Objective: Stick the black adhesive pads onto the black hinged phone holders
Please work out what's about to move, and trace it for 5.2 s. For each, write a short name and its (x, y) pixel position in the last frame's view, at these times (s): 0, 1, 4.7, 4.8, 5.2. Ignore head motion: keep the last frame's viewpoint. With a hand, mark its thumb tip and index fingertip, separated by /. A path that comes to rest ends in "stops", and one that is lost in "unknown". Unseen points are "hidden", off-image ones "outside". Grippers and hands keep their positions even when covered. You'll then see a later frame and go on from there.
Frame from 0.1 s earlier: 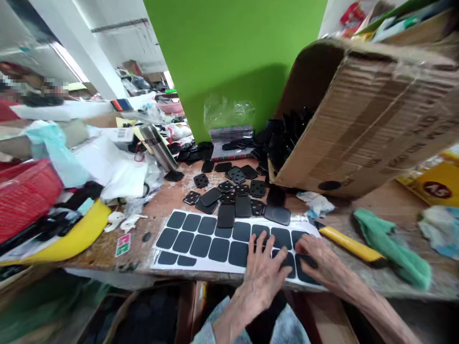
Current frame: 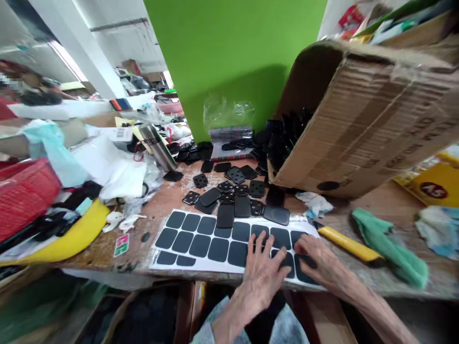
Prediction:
black hinged phone holder: (227, 210) (227, 210) (234, 245) (237, 238) (242, 250)
black adhesive pad: (308, 269) (311, 271) hidden (288, 260) (275, 282)
left hand: (290, 270)/(287, 250) (290, 268)/(290, 251) (223, 222)/(244, 230) (223, 224)/(245, 229) (230, 233)/(252, 240)

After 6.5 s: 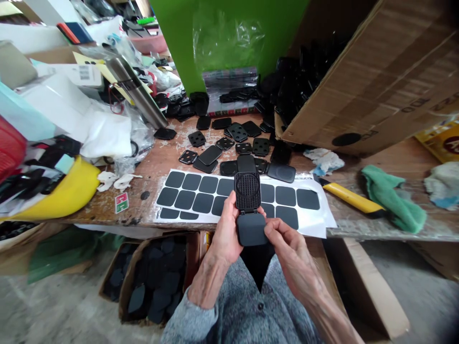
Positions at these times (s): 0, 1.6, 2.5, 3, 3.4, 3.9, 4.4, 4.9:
black hinged phone holder: (250, 210) (214, 196) (209, 193) stops
black adhesive pad: (252, 229) (213, 210) (204, 204) stops
left hand: (236, 193)/(258, 199) (217, 186)/(209, 180) unknown
right hand: (270, 224)/(268, 232) (311, 196)/(302, 189) (308, 192)/(300, 188) (307, 190)/(302, 187) (307, 193)/(301, 189) (309, 192)/(306, 190) (307, 191)/(304, 190) (312, 191)/(308, 193)

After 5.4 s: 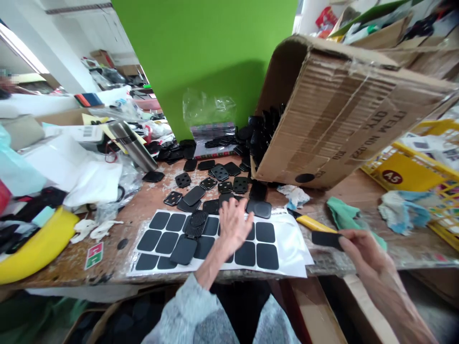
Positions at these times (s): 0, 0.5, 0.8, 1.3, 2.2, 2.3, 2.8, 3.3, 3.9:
black hinged phone holder: (226, 192) (225, 201) (237, 209) (229, 231) (224, 247) (224, 247) (227, 252) stops
black adhesive pad: (326, 240) (296, 261) (288, 216) (250, 217) (254, 270) (250, 274) (234, 273) stops
left hand: (251, 215)/(247, 202) (229, 195)/(225, 185) (231, 213)/(239, 209) (222, 225)/(225, 215) (215, 232)/(237, 239) (215, 232)/(238, 240) (217, 234)/(237, 238) stops
right hand: (342, 239)/(342, 236) (307, 264)/(305, 259) (304, 230)/(301, 222) (248, 238)/(258, 226) (268, 269)/(268, 270) (264, 270)/(265, 278) (248, 265)/(246, 277) (245, 266)/(244, 276) (243, 266)/(244, 276)

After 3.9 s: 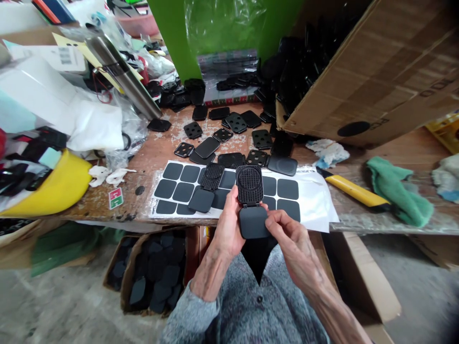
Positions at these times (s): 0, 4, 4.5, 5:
black hinged phone holder: (251, 204) (184, 182) stops
black adhesive pad: (254, 223) (177, 194) stops

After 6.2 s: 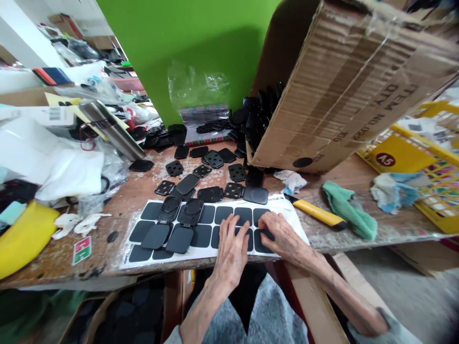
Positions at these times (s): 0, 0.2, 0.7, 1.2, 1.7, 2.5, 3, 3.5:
black hinged phone holder: (246, 193) (246, 193) (246, 193) (246, 192) (225, 209) (225, 236) stops
black adhesive pad: (265, 241) (265, 242) (279, 244) (282, 249) (270, 247) (232, 258) stops
left hand: (246, 236)/(250, 223) (245, 236)/(250, 224) (243, 235)/(249, 222) (238, 196)/(252, 184) (222, 207)/(237, 207) (209, 220)/(232, 222) stops
right hand: (268, 233)/(262, 231) (266, 233)/(260, 232) (295, 246)/(288, 249) (299, 247)/(295, 250) (288, 244)/(284, 245) (248, 249)/(242, 253) (246, 249)/(245, 259) (243, 247)/(243, 258)

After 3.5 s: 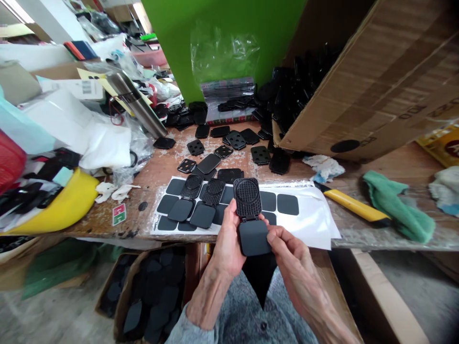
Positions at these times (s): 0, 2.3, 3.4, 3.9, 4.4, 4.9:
black hinged phone holder: (250, 218) (197, 206) (197, 206) hidden hidden hidden
black hinged phone holder: (280, 162) (280, 162) (280, 162) (280, 162) (280, 161) (281, 196)
black adhesive pad: (255, 238) (178, 211) stops
black adhesive pad: (288, 204) (288, 204) (287, 202) (320, 196) (327, 223) (309, 169)
left hand: (237, 201)/(260, 205) (249, 200)/(252, 194) (275, 212)/(273, 194) (278, 206)/(277, 192) (285, 170)/(276, 157) (279, 209)/(270, 186)

